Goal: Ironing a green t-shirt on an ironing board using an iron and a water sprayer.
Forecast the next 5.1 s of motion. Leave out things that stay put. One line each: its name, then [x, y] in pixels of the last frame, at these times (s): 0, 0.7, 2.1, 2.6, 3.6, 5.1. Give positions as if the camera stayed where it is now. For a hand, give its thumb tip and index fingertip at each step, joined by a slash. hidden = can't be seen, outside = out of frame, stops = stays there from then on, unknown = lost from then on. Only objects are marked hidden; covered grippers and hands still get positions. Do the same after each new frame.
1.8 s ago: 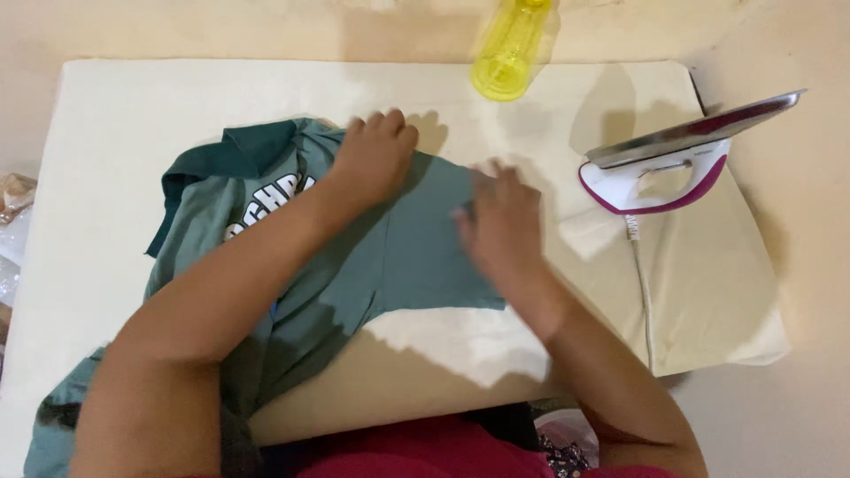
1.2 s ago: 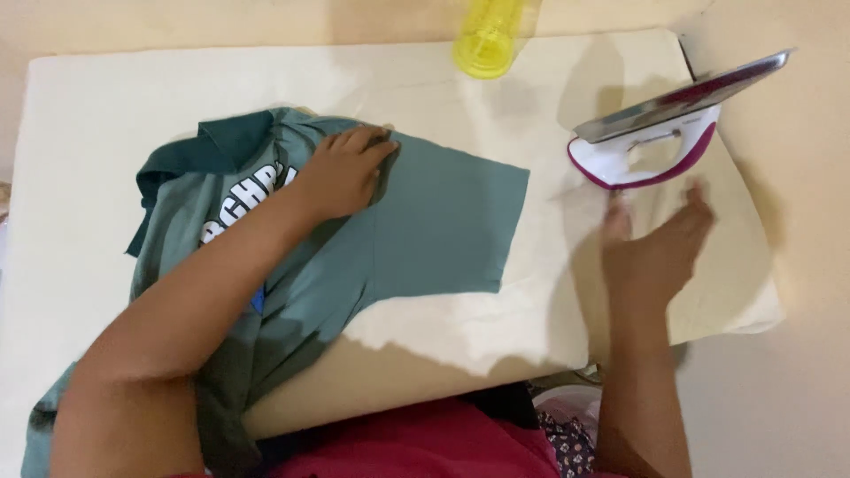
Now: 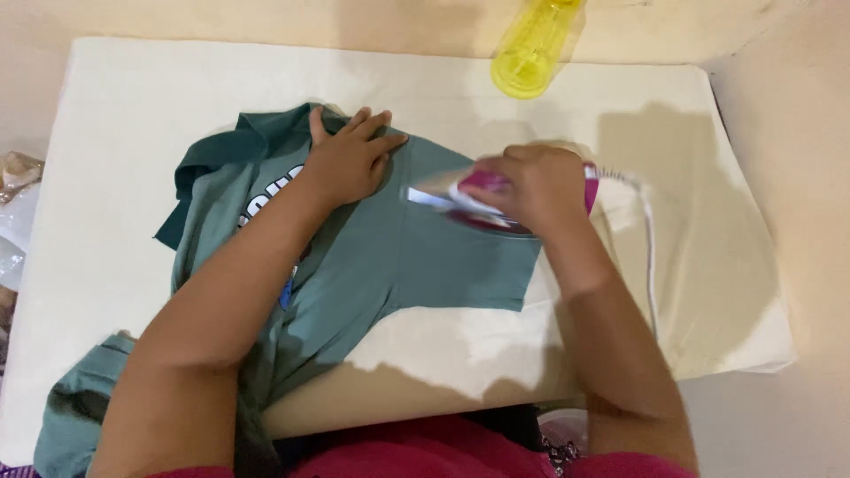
white and magenta iron: [502, 197] [494, 290] [600, 193] [461, 225] [605, 234] [493, 310]
right hand: [464, 188]/[484, 169] [475, 307]/[503, 301] [611, 135]/[617, 167] [464, 183]/[469, 171] [627, 195]/[622, 171] [475, 277]/[470, 250]

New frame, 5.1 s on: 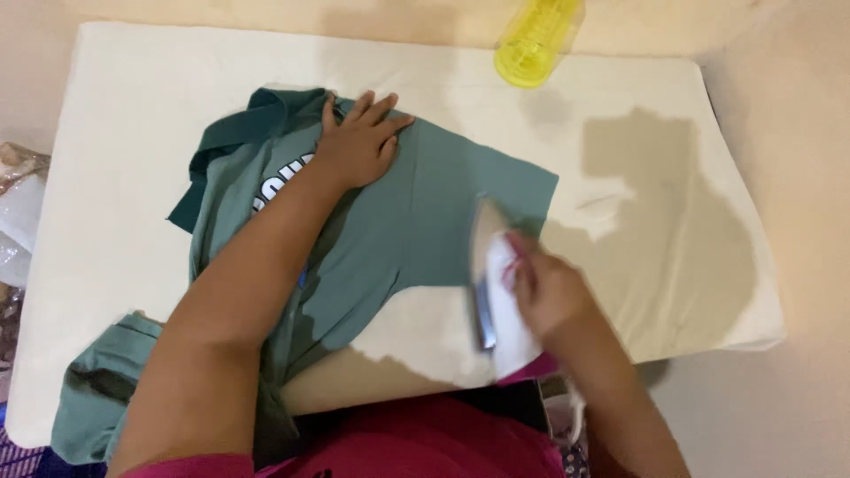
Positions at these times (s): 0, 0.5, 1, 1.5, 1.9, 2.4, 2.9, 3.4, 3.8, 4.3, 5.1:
green t-shirt: [332, 246] [332, 246] [332, 246] [332, 246] [332, 246] [332, 246] [332, 246] [332, 246] [332, 246] [316, 258] [445, 245]
white and magenta iron: [507, 295] [616, 262] [471, 195] [558, 219] [667, 176] [713, 142] [681, 156] [678, 201] stops
right hand: [487, 264]/[481, 238] [591, 275]/[578, 249] [457, 145]/[455, 132] [561, 164]/[554, 153] [677, 158]/[699, 122] [729, 163]/[700, 160] [710, 186]/[668, 180] [704, 163]/[721, 154] [566, 312]/[552, 297] [332, 476]/[347, 346] [596, 249]/[581, 216]

